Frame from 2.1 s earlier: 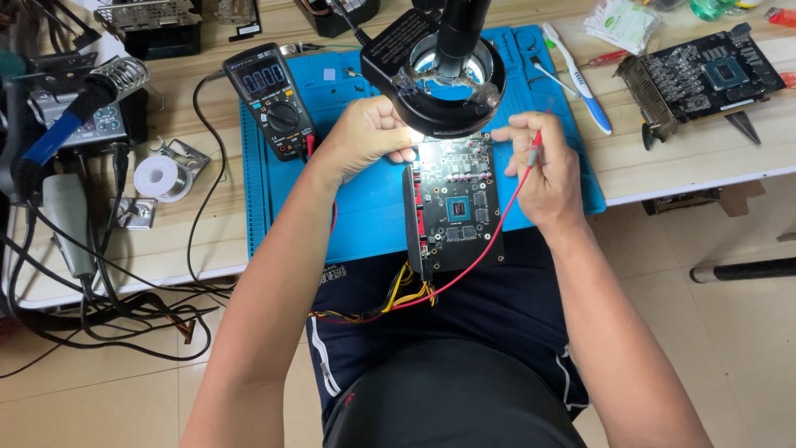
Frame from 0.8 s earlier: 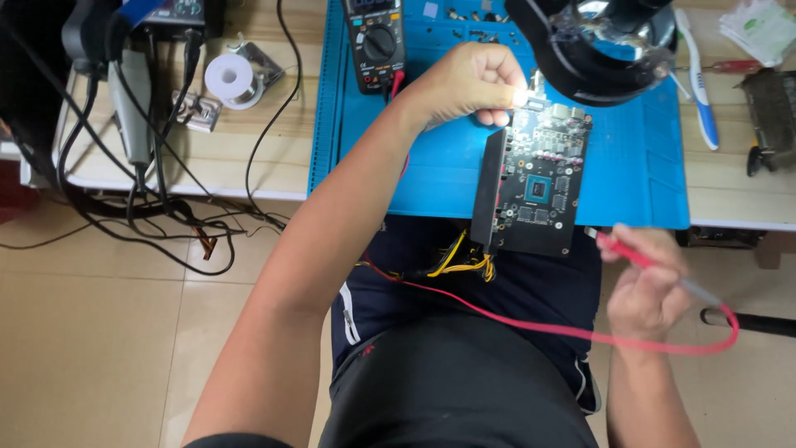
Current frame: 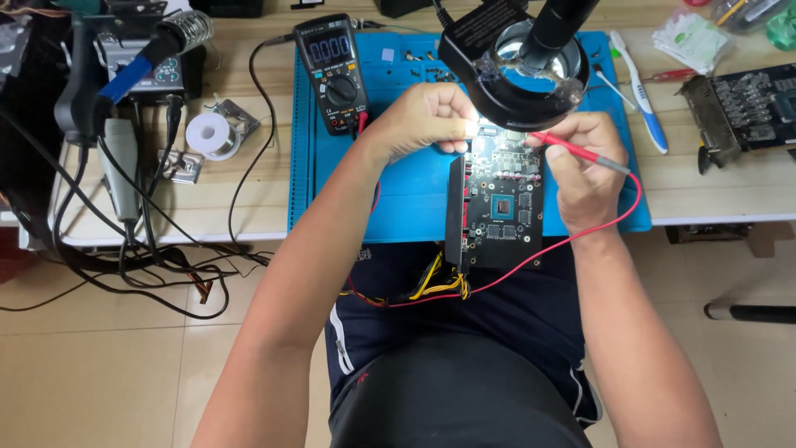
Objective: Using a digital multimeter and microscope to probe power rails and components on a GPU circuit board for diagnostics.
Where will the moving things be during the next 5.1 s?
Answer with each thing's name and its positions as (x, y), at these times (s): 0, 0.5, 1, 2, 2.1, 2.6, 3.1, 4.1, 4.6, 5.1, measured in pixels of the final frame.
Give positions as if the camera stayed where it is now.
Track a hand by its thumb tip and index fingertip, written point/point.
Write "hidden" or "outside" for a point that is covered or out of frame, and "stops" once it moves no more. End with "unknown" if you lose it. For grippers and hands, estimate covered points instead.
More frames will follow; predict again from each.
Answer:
red multimeter probe: (572, 148) (561, 152) (545, 159) (526, 162) stops
left hand: (473, 131)/(471, 125) (473, 131)/(470, 124) (469, 133)/(471, 123) (468, 139)/(474, 128) (468, 140)/(474, 129) (459, 139)/(463, 132) stops
right hand: (554, 145)/(554, 134) (535, 147)/(533, 143) (517, 153)/(523, 147) (505, 159)/(507, 152) (504, 159)/(507, 154) (497, 162)/(501, 157) stops

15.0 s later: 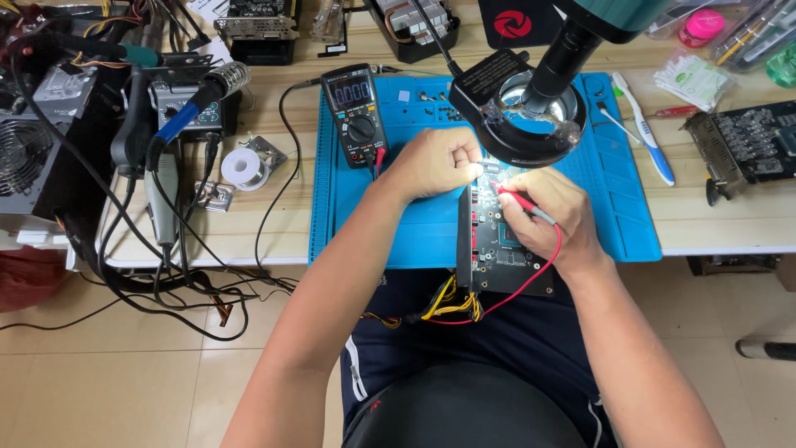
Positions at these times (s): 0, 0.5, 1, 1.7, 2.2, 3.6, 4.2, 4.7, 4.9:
left hand: (468, 170)/(474, 166) (466, 169)/(474, 166) (467, 169)/(475, 165) (467, 168)/(473, 167) (468, 169)/(474, 167) (467, 170)/(473, 165) (471, 170)/(472, 164) (352, 189)/(356, 182) (324, 185)/(329, 182)

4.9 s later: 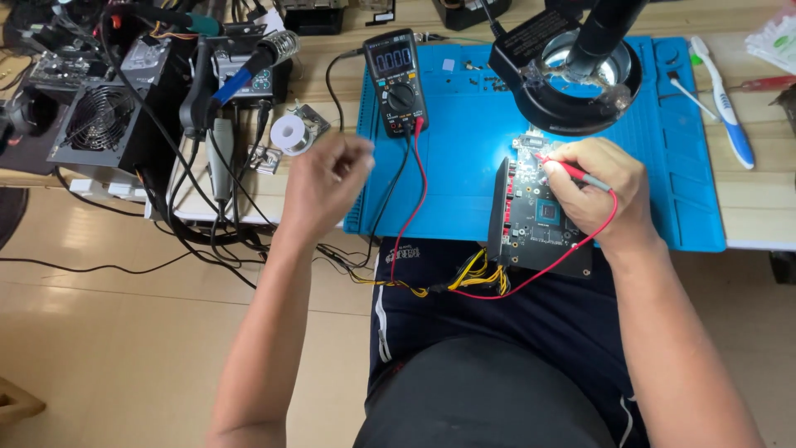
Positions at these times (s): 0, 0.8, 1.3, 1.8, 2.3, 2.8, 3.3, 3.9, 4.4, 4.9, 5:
red multimeter probe: (573, 171) (576, 172) (581, 173) (580, 174) (578, 176) (592, 181) (580, 185) stops
black probe with alligator clip: (423, 37) (419, 36) (410, 32) outside (465, 128) (513, 147) (550, 174) (546, 182) (476, 136) (449, 123) (449, 123)
left hand: (362, 152)/(367, 149) (395, 46)/(388, 55) (380, 57)/(391, 48) outside (449, 137)/(451, 133) (502, 157)/(499, 149) (544, 191)/(537, 192) (556, 188)/(539, 180) (480, 147)/(473, 138) (391, 108)/(379, 109) (400, 101)/(381, 103)
right hand: (551, 160)/(549, 167) (553, 164)/(552, 165) (558, 164)/(555, 168) (558, 166)/(555, 169) (552, 165)/(554, 165) (557, 162)/(565, 150) (541, 172)/(553, 155) (537, 181)/(547, 162) (539, 172)/(555, 144) (540, 167)/(547, 155) (542, 166)/(549, 158)

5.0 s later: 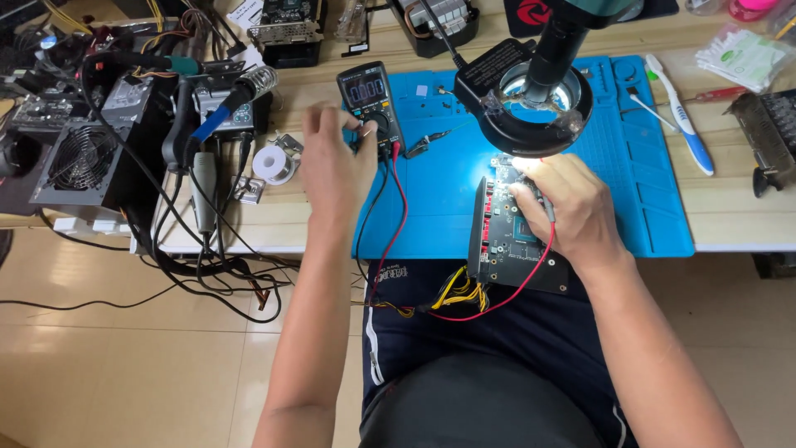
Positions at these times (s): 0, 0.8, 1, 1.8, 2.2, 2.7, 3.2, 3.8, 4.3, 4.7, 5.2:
red multimeter probe: (545, 202) (544, 200) (544, 199) (545, 200) (545, 199) (545, 200) (543, 199) (544, 200) (543, 200) (553, 198) (588, 172)
left hand: (372, 127)/(353, 129) (387, 128)/(370, 130) (387, 129)/(371, 130) (386, 129)/(376, 128) (382, 132)/(373, 133) (380, 127)/(372, 134) (370, 111)/(342, 104) (375, 103)/(355, 62) (386, 99)/(358, 62) (357, 120)/(337, 80) (457, 210)/(470, 201)
right hand: (510, 182)/(516, 174) (510, 180)/(515, 174) (511, 179)/(516, 175) (510, 180)/(515, 175) (512, 181)/(515, 175) (512, 183)/(515, 174) (514, 182)/(516, 174) (519, 181)/(518, 174) (520, 183)/(519, 173) (525, 176)/(523, 174) (573, 161)/(555, 152)

